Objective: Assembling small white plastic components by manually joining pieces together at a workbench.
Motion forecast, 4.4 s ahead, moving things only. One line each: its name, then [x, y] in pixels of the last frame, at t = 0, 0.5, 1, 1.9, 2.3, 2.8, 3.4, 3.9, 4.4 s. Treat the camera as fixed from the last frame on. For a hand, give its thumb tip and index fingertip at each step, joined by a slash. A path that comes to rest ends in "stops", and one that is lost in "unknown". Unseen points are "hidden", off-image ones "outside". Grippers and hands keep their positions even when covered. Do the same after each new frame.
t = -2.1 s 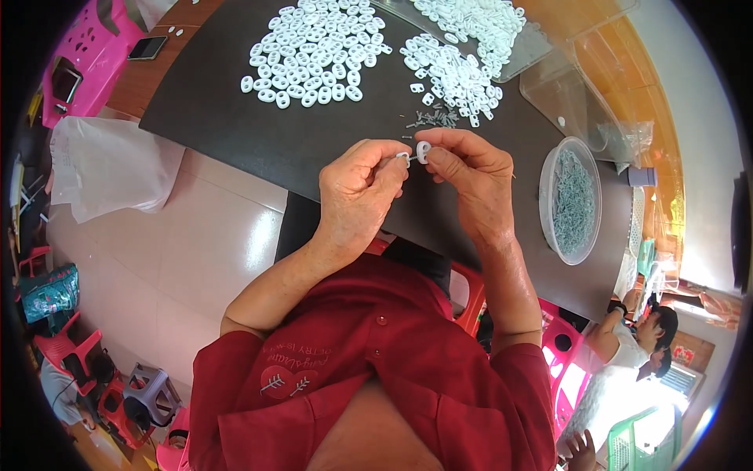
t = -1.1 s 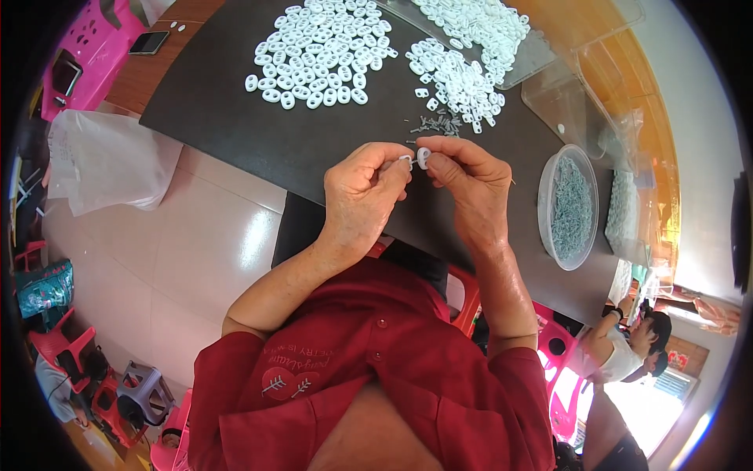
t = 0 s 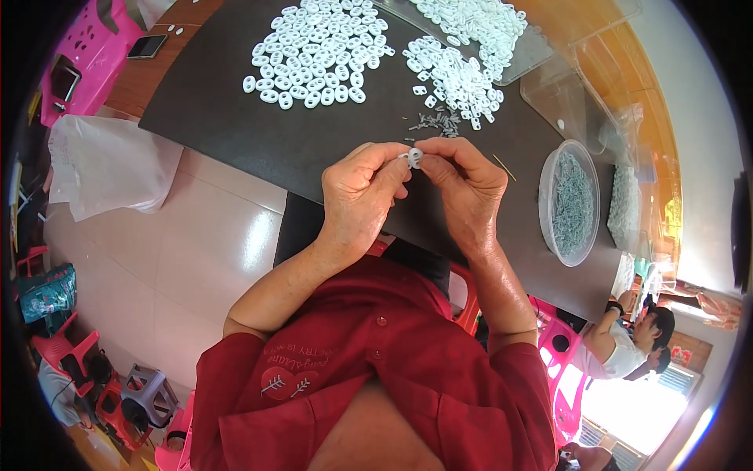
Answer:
white oval plastic shell: [415, 158] [415, 160] [417, 162] [434, 166] [431, 168] [439, 175] [537, 152] hidden hidden
white two-hole plastic insert: [405, 158] [408, 164] [416, 170] [434, 175] [431, 176] [440, 180] [534, 154] hidden hidden
left hand: [406, 163]/[411, 151] [407, 167]/[412, 144] [411, 166]/[419, 145] [425, 174]/[433, 150] [422, 172]/[430, 152] [430, 172]/[437, 161] [412, 168]/[416, 141] [389, 131]/[394, 115] [398, 143]/[403, 140]
right hand: [427, 158]/[423, 146] [428, 164]/[423, 152] [428, 173]/[426, 156] [436, 184]/[441, 160] [429, 185]/[440, 157] [438, 183]/[450, 164] [544, 161]/[553, 149] [548, 121]/[548, 108] [476, 151]/[472, 140]

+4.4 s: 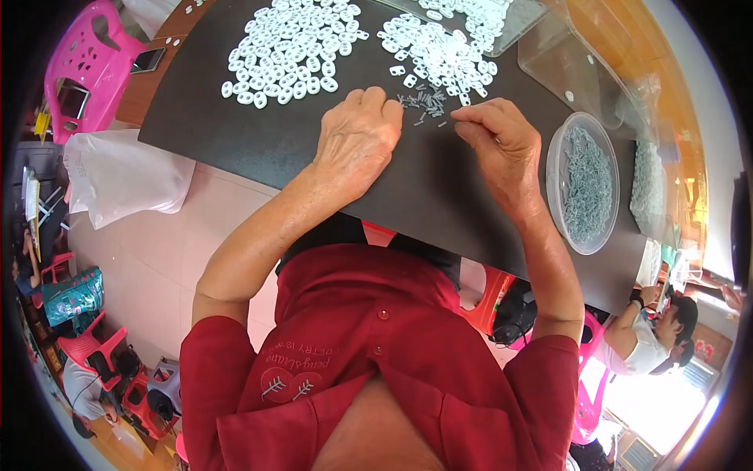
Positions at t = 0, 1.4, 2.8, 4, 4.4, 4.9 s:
white two-hole plastic insert: [397, 71] [401, 94] [406, 129] [394, 140] [394, 145] [387, 139]
small grey metal spring: hidden [445, 124] [416, 134] [406, 141] [404, 141] [400, 141]
left hand: [382, 127]/[386, 124] [405, 100]/[405, 95] [409, 130]/[413, 129] [395, 141]/[402, 137] [395, 147]/[403, 144] [385, 141]/[393, 134]
right hand: [466, 129]/[459, 117] [458, 132]/[458, 125] [424, 139]/[422, 135] [417, 144]/[414, 141] [410, 148]/[412, 146] [473, 119]/[472, 110]

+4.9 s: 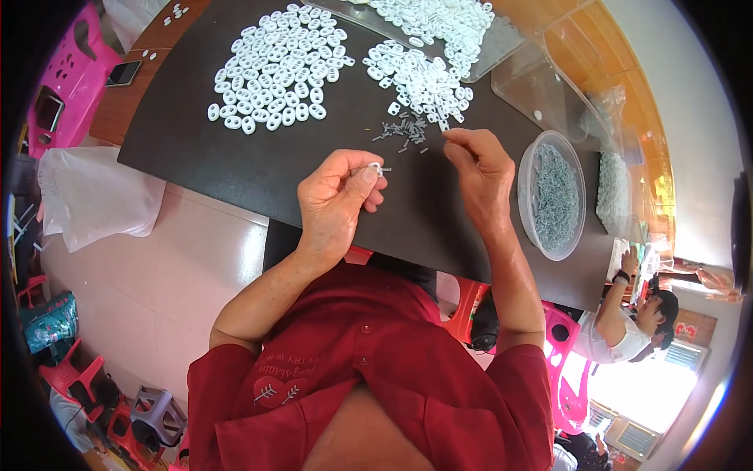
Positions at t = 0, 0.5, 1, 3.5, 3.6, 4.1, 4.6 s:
white two-hole plastic insert: [375, 168] [369, 167] [370, 171] hidden [369, 166] [386, 155] [389, 171]
small grey metal spring: [386, 170] [379, 169] [381, 172] hidden [380, 168] [397, 154] [400, 171]
white oval plastic shell: hidden hidden hidden hidden [422, 91] [412, 169] [413, 172]
white two-hole plastic insert: [444, 125] [442, 124] [451, 136] [442, 153] stops
right hand: [451, 145]/[450, 137] [456, 129]/[457, 126] [457, 141]/[458, 140] [428, 91]/[429, 86] [433, 96]/[436, 90] [427, 167]/[416, 156] [420, 173]/[413, 162]

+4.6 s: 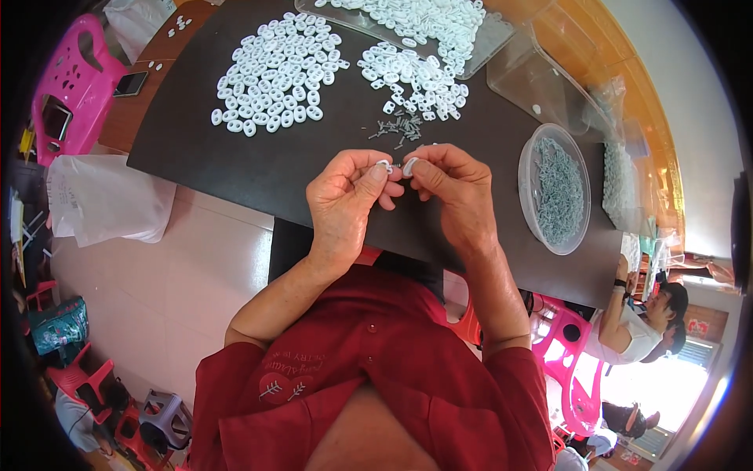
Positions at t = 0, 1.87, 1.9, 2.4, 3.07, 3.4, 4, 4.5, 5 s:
white two-hole plastic insert: [385, 166] [377, 172] [377, 172] [389, 167] [397, 175] [394, 186] [395, 182] [392, 182] [388, 182]
white oval plastic shell: [409, 167] [386, 166] [386, 166] [390, 160] [398, 168] [395, 177] [395, 174] [395, 174] [388, 174]
left hand: [381, 165]/[388, 157] [374, 175]/[376, 150] [375, 175]/[377, 150] [380, 166]/[385, 146] [387, 172]/[393, 156] [388, 179]/[389, 155] [389, 178]/[392, 153] [383, 179]/[390, 157] [378, 179]/[385, 159]
right hand: [416, 167]/[409, 157] [398, 171]/[389, 157] [400, 171]/[391, 157] [400, 177]/[398, 148] [405, 181]/[404, 157] [406, 185]/[403, 162] [394, 195]/[396, 162] [394, 189]/[400, 163] [389, 190]/[394, 165]

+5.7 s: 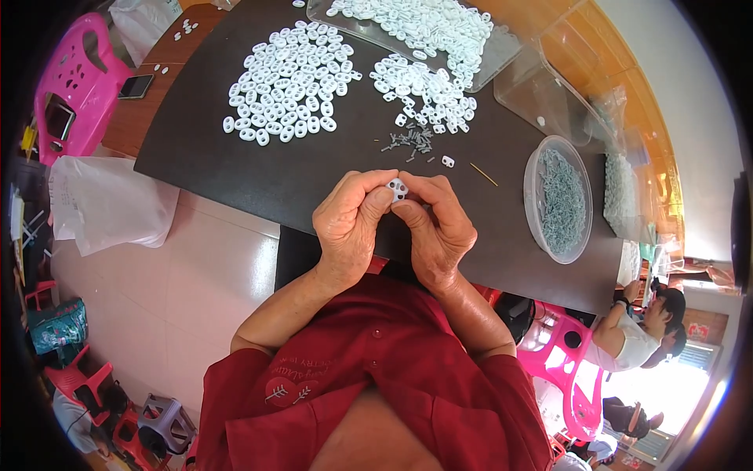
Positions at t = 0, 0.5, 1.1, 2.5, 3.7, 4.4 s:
white two-hole plastic insert: [398, 195] [397, 198] [396, 200] [622, 82] hidden hidden
white oval plastic shell: [397, 187] [397, 192] [396, 194] [622, 81] hidden hidden
white two-hole plastic insert: [448, 161] [448, 161] [448, 161] [448, 161] [410, 199] [392, 183]
left hand: [388, 189]/[394, 175] [388, 191]/[393, 181] [385, 193]/[387, 185] [379, 187]/[377, 162] [409, 202]/[410, 186] [389, 181]/[391, 179]
right hand: [400, 200]/[405, 176] [393, 204]/[404, 182] [391, 204]/[403, 185] [625, 88]/[630, 81] [423, 197]/[425, 189] [438, 162]/[436, 155]

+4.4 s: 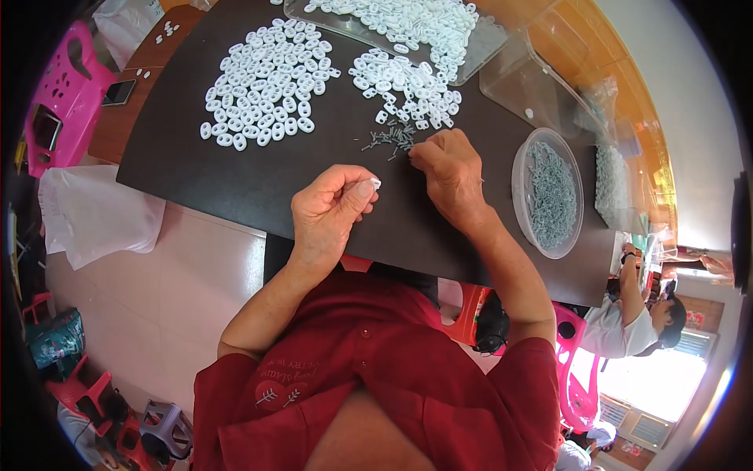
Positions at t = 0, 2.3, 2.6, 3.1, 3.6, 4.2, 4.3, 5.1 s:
white two-hole plastic insert: [374, 184] hidden hidden [374, 178] [369, 174] [364, 173] [358, 171] [363, 174]
right hand: [422, 159]/[419, 152] [387, 183]/[391, 165] [388, 185]/[391, 164] [385, 184]/[391, 167] [386, 179]/[386, 169] [392, 163]/[389, 159] [421, 134]/[417, 126] [410, 91]/[395, 88]

